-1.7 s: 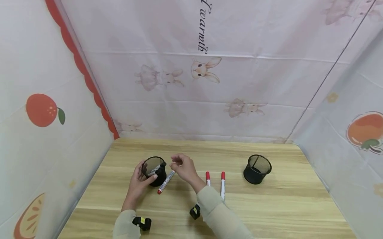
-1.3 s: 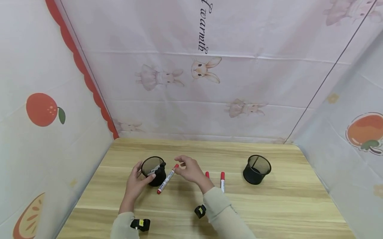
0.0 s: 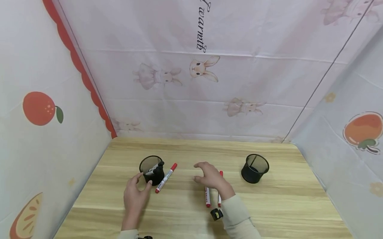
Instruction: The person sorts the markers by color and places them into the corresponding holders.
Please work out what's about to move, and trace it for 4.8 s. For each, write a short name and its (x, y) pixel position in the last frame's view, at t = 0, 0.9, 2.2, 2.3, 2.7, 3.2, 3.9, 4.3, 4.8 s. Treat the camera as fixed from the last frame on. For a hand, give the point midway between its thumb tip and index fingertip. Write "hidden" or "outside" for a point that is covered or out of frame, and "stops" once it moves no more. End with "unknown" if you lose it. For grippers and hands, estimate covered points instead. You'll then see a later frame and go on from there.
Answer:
left hand: (145, 177) (157, 182) (169, 181) (170, 180) (171, 178) (174, 175) (174, 171) stops
right hand: (191, 172) (208, 175) (238, 173) (240, 173) (251, 175) (258, 170) (258, 166) (257, 165) (252, 166)

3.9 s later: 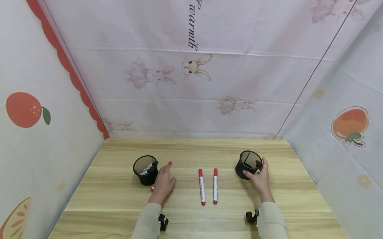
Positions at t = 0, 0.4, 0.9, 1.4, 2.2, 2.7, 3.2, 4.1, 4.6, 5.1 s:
white marker with red cap: (163, 175) (165, 175) (166, 175) (167, 177) (169, 175) (169, 175) (176, 173) (185, 171) (192, 167) (198, 164)
left hand: (169, 170) (167, 170) (168, 171) (169, 172) (169, 171) (171, 169) (177, 165) (185, 158) (188, 157) (190, 157)

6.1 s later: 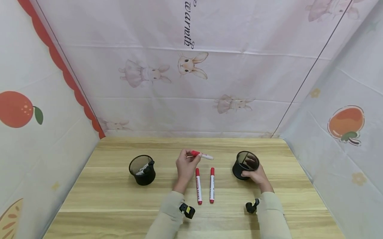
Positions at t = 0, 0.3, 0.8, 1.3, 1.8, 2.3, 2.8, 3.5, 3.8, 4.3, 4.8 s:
white marker with red cap: (202, 155) (208, 157) (215, 156) (221, 155) (227, 156) (233, 157) (238, 159) (246, 165) (243, 161) stops
left hand: (195, 154) (199, 152) (205, 152) (212, 153) (218, 154) (226, 153) (231, 153) (235, 155) (234, 156) (233, 159) (229, 169)

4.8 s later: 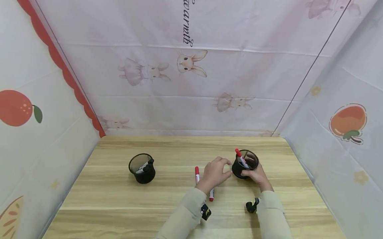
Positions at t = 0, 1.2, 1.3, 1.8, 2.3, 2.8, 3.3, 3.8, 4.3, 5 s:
white marker with red cap: (212, 192) (212, 192) (212, 192) (208, 182) (208, 179) (212, 174) (215, 171) (217, 169) (220, 166) (224, 159)
left hand: (228, 167) (216, 177) (215, 178) (211, 179) (212, 174) (216, 170) (218, 164) (218, 160) (218, 155) (220, 151)

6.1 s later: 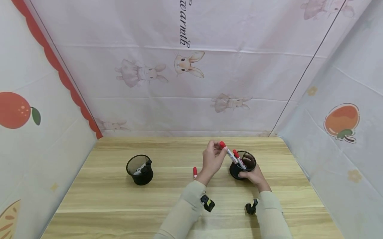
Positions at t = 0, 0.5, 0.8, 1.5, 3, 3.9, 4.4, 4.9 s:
white marker with red cap: (229, 153) (232, 156) (234, 157) (235, 160) (240, 162) stops
left hand: (222, 146) (223, 150) (226, 151) (227, 155) (231, 157) (229, 168) (223, 171) (211, 170)

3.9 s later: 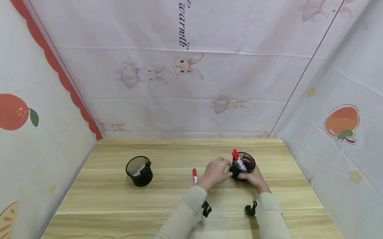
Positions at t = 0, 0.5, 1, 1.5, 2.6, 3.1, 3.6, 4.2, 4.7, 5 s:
white marker with red cap: (195, 181) (195, 181) (195, 181) (195, 181) (195, 187) (201, 180) (204, 178) (211, 172) (215, 161) (217, 162)
left hand: (228, 169) (222, 172) (211, 171) (201, 173) (194, 174) (200, 165) (204, 161) (209, 157) (211, 153) (212, 154)

